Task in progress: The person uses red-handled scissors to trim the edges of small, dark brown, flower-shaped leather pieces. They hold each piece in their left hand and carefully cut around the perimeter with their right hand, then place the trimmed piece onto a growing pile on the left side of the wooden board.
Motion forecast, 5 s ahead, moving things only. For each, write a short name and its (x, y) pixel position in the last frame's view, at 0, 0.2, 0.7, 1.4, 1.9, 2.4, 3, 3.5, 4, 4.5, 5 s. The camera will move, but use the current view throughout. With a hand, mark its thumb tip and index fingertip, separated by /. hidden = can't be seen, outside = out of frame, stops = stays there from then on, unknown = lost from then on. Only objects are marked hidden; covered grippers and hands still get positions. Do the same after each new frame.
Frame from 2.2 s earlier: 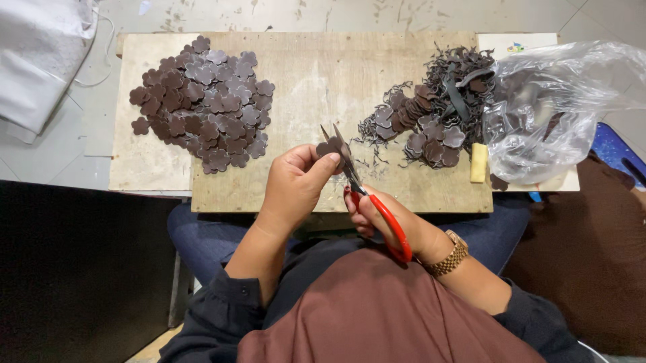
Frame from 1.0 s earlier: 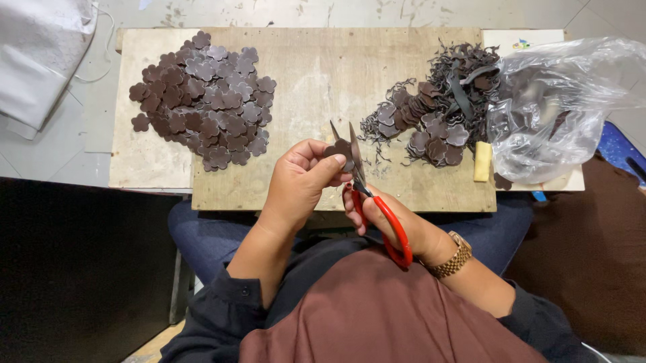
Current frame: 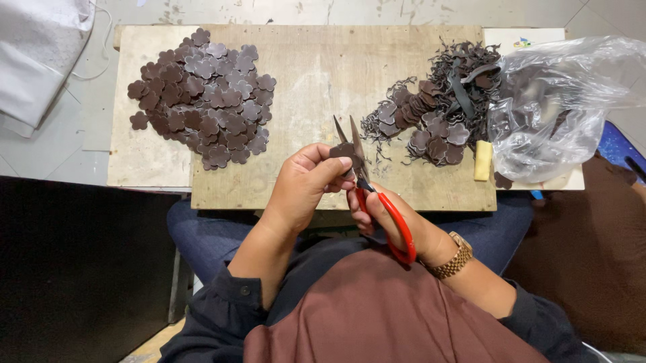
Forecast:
brown leather flower piece: (345, 157) (347, 155) (348, 154) (340, 155) (330, 152) (326, 149) (320, 152) (325, 154) (324, 155) (325, 154) (329, 149)
left hand: (344, 161)/(343, 164) (345, 159)/(343, 163) (349, 159)/(346, 164) (337, 152)/(337, 158) (325, 149)/(327, 153) (324, 146)/(324, 148) (323, 151)/(326, 154) (328, 152)/(332, 156) stops
right hand: (370, 191)/(354, 211) (369, 190)/(354, 208) (371, 191)/(353, 204) (369, 191)/(361, 210) (365, 192)/(366, 213) (363, 191)/(363, 211) (359, 201)/(357, 215) (360, 195)/(359, 215) (358, 200)/(354, 213) (363, 194)/(362, 214) (363, 192)/(361, 211)

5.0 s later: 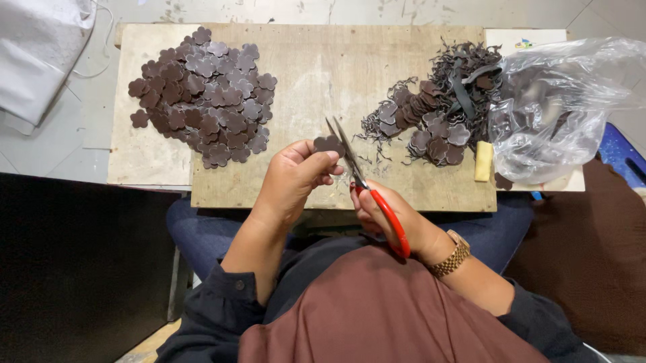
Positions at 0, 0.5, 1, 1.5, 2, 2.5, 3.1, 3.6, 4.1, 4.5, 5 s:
brown leather flower piece: (329, 148) (330, 153) (330, 152) (330, 145) (329, 150) (332, 146) (342, 140) (343, 141) (340, 146) (347, 150) (342, 151)
left hand: (331, 154)/(333, 155) (334, 159)/(337, 161) (330, 157)/(335, 160) (331, 148)/(335, 153) (332, 155)/(332, 164) (333, 152)/(339, 156) (343, 146)/(340, 158) (344, 148)/(342, 159) (338, 151)/(339, 150) (346, 157)/(344, 156) (341, 156)/(340, 154)
right hand: (363, 192)/(361, 211) (359, 199)/(356, 213) (364, 196)/(361, 213) (365, 192)/(359, 213) (362, 201)/(351, 216) (369, 196)/(360, 216) (371, 198)/(348, 212) (372, 194)/(354, 209) (366, 199)/(352, 213) (373, 202)/(344, 194) (368, 203)/(343, 207)

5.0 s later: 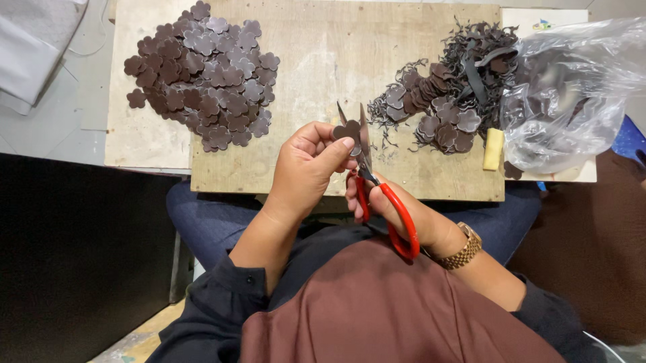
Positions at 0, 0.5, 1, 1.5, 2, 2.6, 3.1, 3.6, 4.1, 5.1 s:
brown leather flower piece: (347, 136) (349, 136) (333, 124) (344, 131) (345, 138) (345, 137) (348, 144) (346, 149) (352, 149) (357, 150)
left hand: (346, 141)/(345, 139) (348, 141)/(347, 140) (331, 129)/(332, 127) (342, 138)/(341, 135) (345, 143)/(344, 141) (344, 143)/(342, 141) (349, 147)/(346, 148) (347, 145)/(343, 142) (352, 148)/(350, 150) (353, 147)/(352, 148)
right hand: (373, 190)/(347, 194) (376, 186)/(349, 195) (368, 192)/(352, 193) (375, 190)/(351, 189) (376, 190)/(357, 196) (373, 187)/(363, 199) (375, 189)/(354, 201) (371, 195)/(348, 200) (378, 191)/(348, 200) (374, 180)/(358, 199)

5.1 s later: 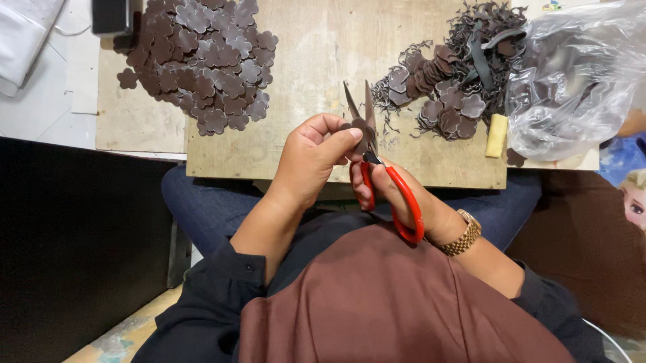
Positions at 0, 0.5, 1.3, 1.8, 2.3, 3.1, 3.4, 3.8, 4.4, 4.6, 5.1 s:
red-handled scissors: (373, 158) (376, 155) (376, 155) (374, 157) (372, 158) (369, 159) (367, 160) (364, 159) (365, 159) (366, 157) (395, 151)
brown leather flower piece: (357, 135) (360, 133) (361, 133) (355, 133) (351, 132) (342, 128) (333, 125) (329, 118) (330, 115) (326, 113) (328, 118)
left hand: (353, 132)/(352, 133) (357, 129)/(356, 131) (357, 128)/(354, 127) (351, 126)/(349, 126) (346, 125)/(344, 125) (339, 120)/(338, 122) (335, 121)/(333, 118) (334, 122)/(330, 111) (332, 119)/(327, 109) (323, 114)/(324, 109) (326, 127)/(327, 115)
right hand: (375, 166)/(357, 185) (377, 161)/(362, 181) (379, 162)/(365, 182) (376, 163)/(365, 185) (374, 165)/(365, 188) (372, 166)/(367, 190) (369, 166)/(365, 191) (367, 166)/(368, 193) (367, 166)/(371, 193) (371, 163)/(371, 194) (391, 143)/(381, 169)

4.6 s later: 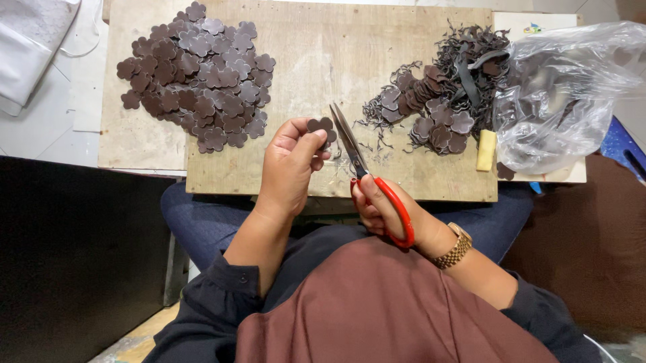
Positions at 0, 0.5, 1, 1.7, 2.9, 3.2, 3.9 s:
red-handled scissors: (361, 172) (390, 166) (409, 163) (444, 146) (429, 131) (373, 83) (456, 123)
left hand: (320, 132)/(320, 127) (323, 143)/(323, 132) (258, 88)/(187, 49) (397, 159)/(361, 100) (425, 132)/(429, 106) (432, 126)/(434, 84) (395, 94)/(394, 94)
right hand: (366, 178)/(367, 208) (386, 158)/(376, 183) (408, 157)/(389, 178) (449, 135)/(419, 156) (410, 137)/(413, 131) (370, 99)/(399, 80) (431, 121)/(432, 131)

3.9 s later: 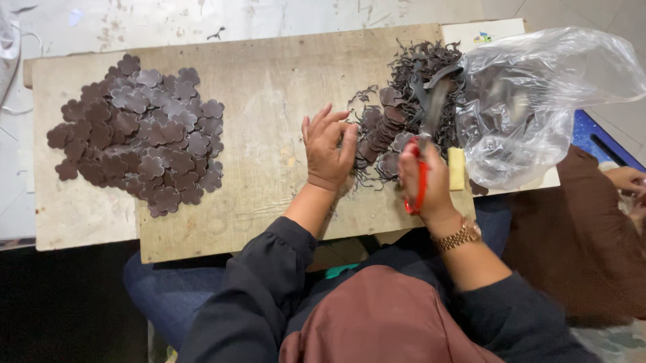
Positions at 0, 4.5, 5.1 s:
red-handled scissors: (423, 144) (451, 163) (452, 164)
left hand: (357, 121)/(357, 121) outside (370, 165)/(351, 138)
right hand: (398, 146)/(401, 154) (428, 159)/(421, 172) (429, 156)/(421, 170)

